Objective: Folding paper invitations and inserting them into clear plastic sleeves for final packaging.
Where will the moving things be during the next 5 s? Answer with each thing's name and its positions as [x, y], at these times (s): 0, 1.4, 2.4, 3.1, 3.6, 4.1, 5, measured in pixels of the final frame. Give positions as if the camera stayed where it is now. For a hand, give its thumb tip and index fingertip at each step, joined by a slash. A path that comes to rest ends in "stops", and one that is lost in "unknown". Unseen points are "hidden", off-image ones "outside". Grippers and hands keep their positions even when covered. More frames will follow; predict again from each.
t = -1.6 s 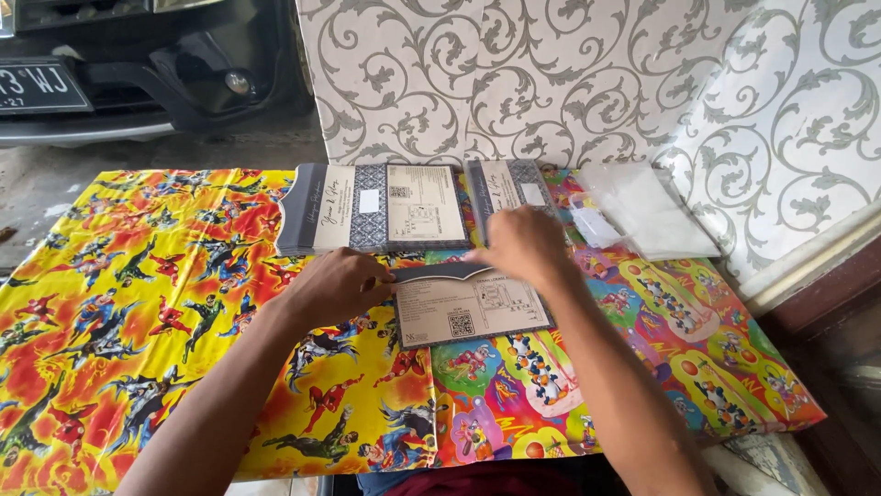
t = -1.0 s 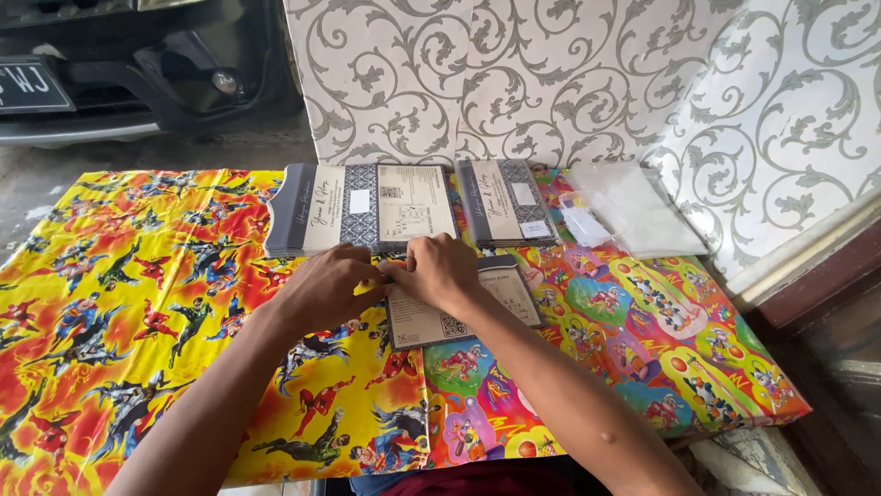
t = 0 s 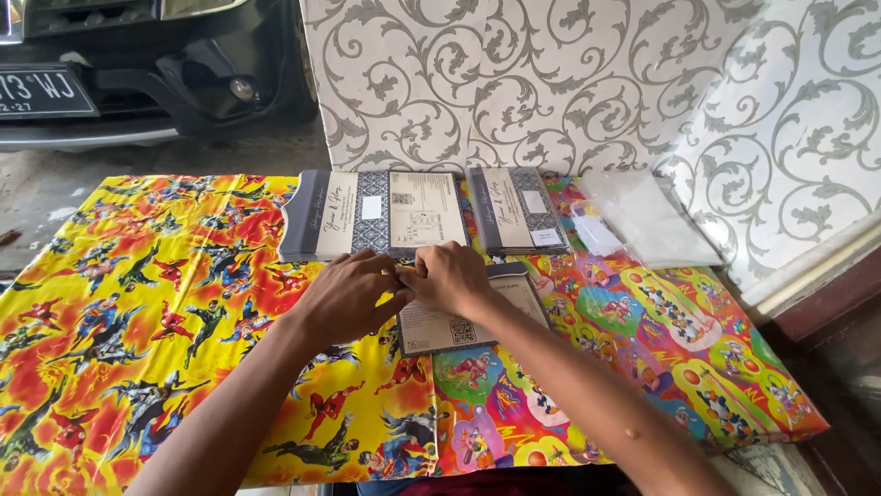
left hand: [414, 297]/[398, 294] [399, 300]/[397, 296] [407, 299]/[395, 299] [405, 289]/[390, 294] [401, 289]/[389, 295] [406, 291]/[394, 293] [418, 316]/[397, 288]
right hand: [402, 277]/[429, 287] [516, 263]/[548, 261] [402, 279]/[424, 286] [415, 270]/[444, 269] [478, 266]/[512, 266] [519, 257]/[549, 260] [415, 352]/[459, 334]

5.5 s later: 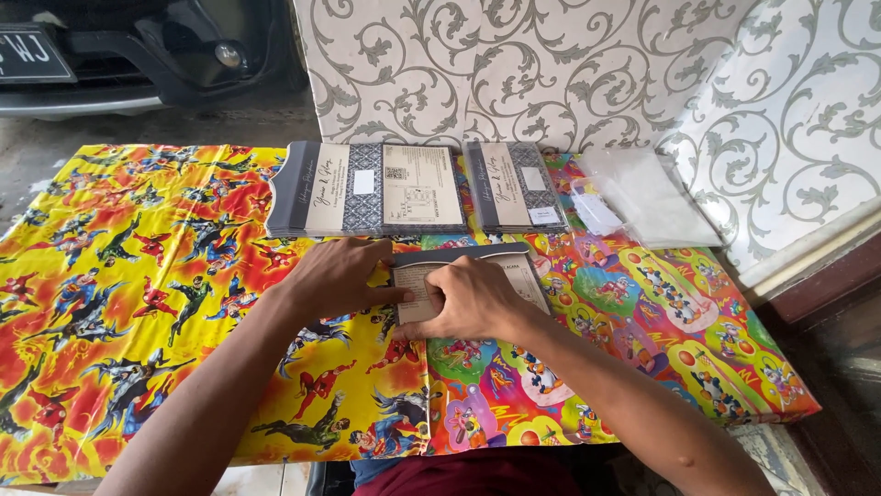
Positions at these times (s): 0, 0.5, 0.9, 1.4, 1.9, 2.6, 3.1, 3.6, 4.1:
right hand: [401, 336]/[447, 315] [397, 335]/[447, 319] [425, 335]/[468, 316] [532, 317]/[541, 292] [563, 316]/[568, 281] [404, 338]/[450, 322] [400, 334]/[448, 323] [427, 334]/[465, 318] [552, 319]/[563, 297]

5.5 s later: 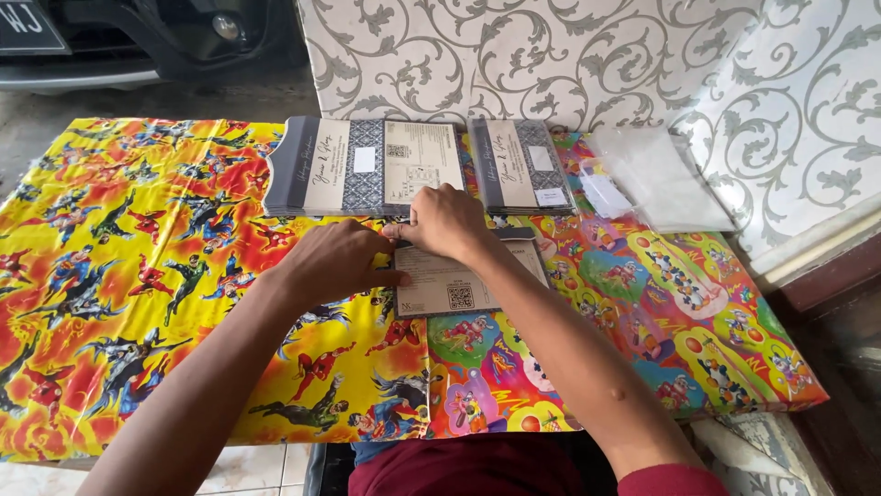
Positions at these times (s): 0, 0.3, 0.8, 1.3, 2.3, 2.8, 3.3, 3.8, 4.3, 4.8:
folded navy and cream invitation card: [469, 271] [470, 270] [470, 271] [471, 270] [470, 272] [472, 271] [474, 271] [473, 280] [486, 239] [468, 199]
left hand: [407, 278]/[391, 254] [407, 279]/[393, 254] [410, 285]/[395, 258] [412, 283]/[395, 254] [413, 291]/[391, 251] [415, 291]/[391, 251] [420, 269]/[412, 230] [415, 278]/[414, 230] [411, 227]/[410, 179] [408, 219]/[402, 226]
right hand: [392, 232]/[424, 242] [403, 233]/[445, 238] [498, 228]/[547, 236] [517, 226]/[550, 239] [431, 229]/[472, 233] [516, 225]/[554, 234] [512, 244]/[516, 228] [498, 245]/[510, 228] [533, 186]/[542, 182] [532, 186]/[537, 194]

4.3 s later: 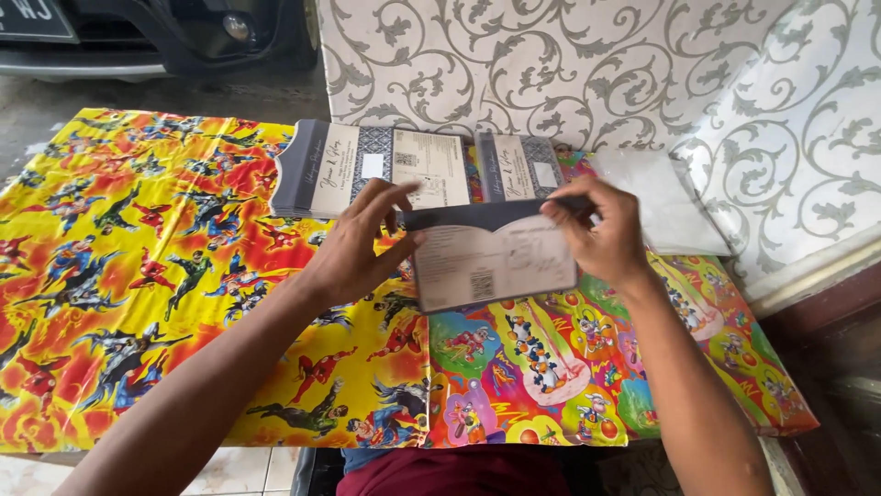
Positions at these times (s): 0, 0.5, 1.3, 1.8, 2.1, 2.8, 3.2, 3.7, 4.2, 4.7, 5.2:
folded navy and cream invitation card: [491, 254] [478, 214] [466, 238] [467, 243] [472, 257] stops
left hand: [419, 238]/[420, 190] [417, 230]/[411, 236] [424, 266]/[414, 252] [417, 262]/[420, 242] [421, 284]/[423, 256] [425, 298]/[427, 255] stops
right hand: [540, 204]/[549, 201] [541, 204]/[544, 212] [525, 261]/[529, 257] [461, 294]/[477, 279] [446, 291]/[476, 293] [414, 312]/[441, 304] [414, 312]/[448, 304] [485, 305]/[516, 295] [565, 285]/[579, 272] [438, 305]/[476, 294] [413, 313]/[456, 303]

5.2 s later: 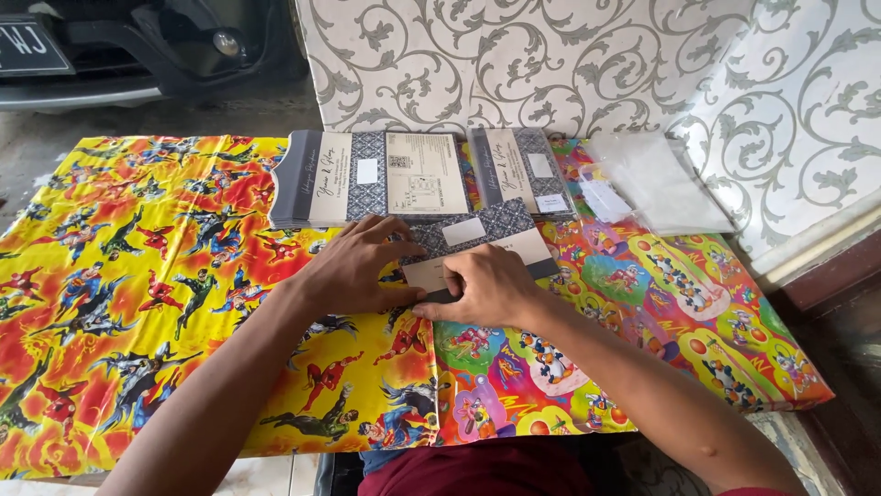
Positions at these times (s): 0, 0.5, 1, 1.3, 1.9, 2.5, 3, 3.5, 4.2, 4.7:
folded navy and cream invitation card: [475, 254] [475, 256] [473, 256] [483, 280] [481, 289] stops
left hand: [425, 301]/[423, 251] [424, 301]/[425, 251] [423, 300]/[425, 251] [418, 304]/[429, 271] [411, 305]/[425, 282] stops
right hand: [417, 312]/[459, 298] [455, 306]/[488, 290] [570, 272]/[578, 260] [546, 260]/[557, 257] [416, 246]/[442, 250] [420, 238]/[455, 239] [524, 263]/[541, 248] [541, 274]/[548, 257] [420, 248]/[444, 256] [410, 227]/[433, 248]

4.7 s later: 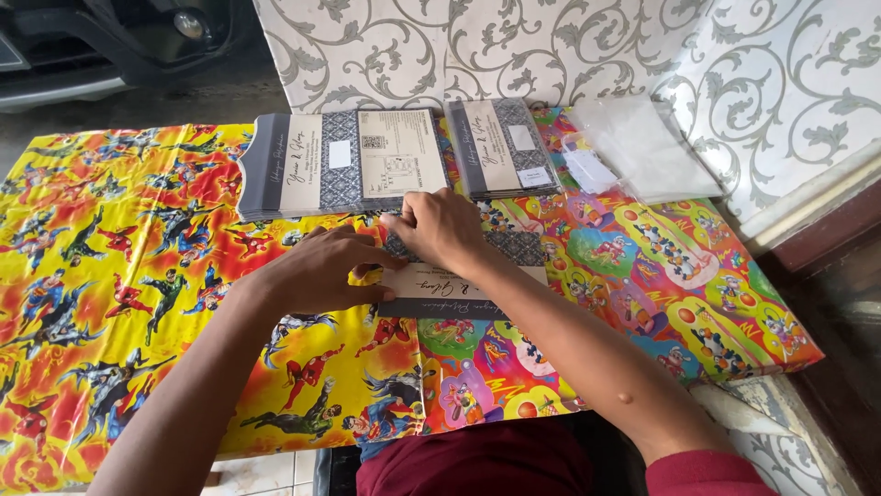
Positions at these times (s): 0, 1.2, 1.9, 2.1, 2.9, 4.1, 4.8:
folded navy and cream invitation card: [465, 274] [465, 275] [465, 275] [464, 277] [465, 277] [417, 231] [357, 231]
left hand: [389, 295]/[404, 270] [390, 295]/[406, 271] [390, 294]/[402, 271] [390, 294]/[402, 270] [388, 293]/[401, 272] [367, 219]/[372, 204] [331, 246]/[284, 262]
right hand: [385, 211]/[412, 231] [394, 221]/[414, 232] [394, 223]/[413, 232] [388, 222]/[423, 222] [528, 248]/[543, 227] [544, 137]/[554, 131] [643, 168]/[652, 172]

